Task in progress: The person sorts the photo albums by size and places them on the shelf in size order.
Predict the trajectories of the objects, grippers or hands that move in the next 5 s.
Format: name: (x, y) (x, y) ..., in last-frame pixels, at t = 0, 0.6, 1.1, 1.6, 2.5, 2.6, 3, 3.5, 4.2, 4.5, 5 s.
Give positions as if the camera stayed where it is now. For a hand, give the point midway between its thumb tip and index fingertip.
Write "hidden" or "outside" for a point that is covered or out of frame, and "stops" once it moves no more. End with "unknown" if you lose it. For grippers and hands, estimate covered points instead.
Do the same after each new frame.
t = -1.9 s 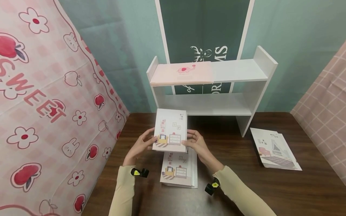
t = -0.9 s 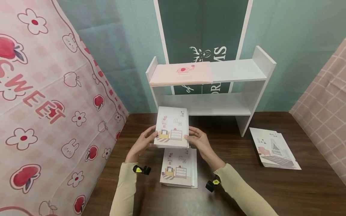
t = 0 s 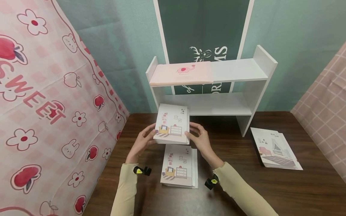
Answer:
white illustrated photo album stack: (172, 124) (172, 123) (171, 121) (171, 122) (172, 120) (172, 120) (172, 119) (172, 117) (173, 115) (173, 114) (173, 112)
right hand: (191, 129) (190, 129) (183, 137) (182, 139) (184, 137) (184, 137) (184, 135) (184, 133) (185, 131) (185, 130) (185, 128)

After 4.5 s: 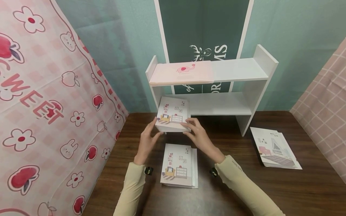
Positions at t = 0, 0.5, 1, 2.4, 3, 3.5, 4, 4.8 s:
white illustrated photo album stack: (174, 113) (174, 111) (174, 111) (174, 108) (174, 108) (174, 107) stops
left hand: (162, 126) (162, 124) (162, 124) (162, 121) stops
right hand: (186, 129) (186, 127) (186, 127) (189, 123) stops

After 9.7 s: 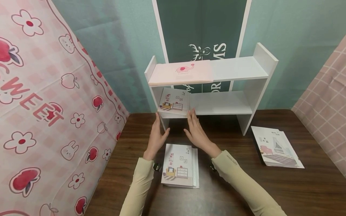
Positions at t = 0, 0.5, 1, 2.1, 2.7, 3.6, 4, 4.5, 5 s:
left hand: (166, 122) (166, 124) (165, 127) (166, 133) (166, 136) (168, 144) (169, 148) (170, 152) (171, 155)

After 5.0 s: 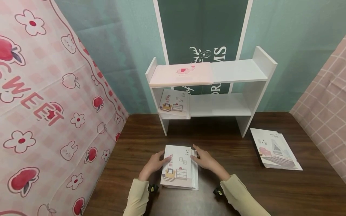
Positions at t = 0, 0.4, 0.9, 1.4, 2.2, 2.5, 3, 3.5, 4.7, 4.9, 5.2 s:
white illustrated photo album stack: (179, 167) (179, 167) (179, 167) (179, 167) (180, 167) (181, 167) (181, 166) (182, 166) (185, 164) stops
left hand: (170, 156) (171, 156) (171, 156) (172, 156) (173, 155) (173, 156) (174, 156) (173, 158) (176, 162) (176, 164) (176, 167)
right hand: (196, 152) (197, 153) (198, 154) (198, 155) (199, 154) (200, 154) (200, 154) (199, 158) (199, 166) (200, 167) (200, 170)

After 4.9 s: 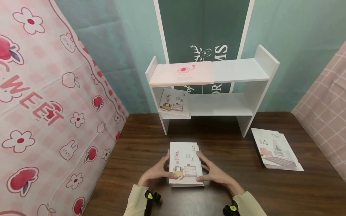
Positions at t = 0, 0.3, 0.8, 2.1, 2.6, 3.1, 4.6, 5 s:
white illustrated photo album stack: (185, 164) (186, 164) (187, 163) (189, 157) (190, 154) (190, 152) (195, 147) (196, 145)
left hand: (176, 164) (176, 167) (174, 169) (177, 164) (178, 162) (179, 161) (183, 155) (185, 153)
right hand: (200, 167) (201, 170) (201, 170) (205, 166) (207, 165) (207, 163) unknown

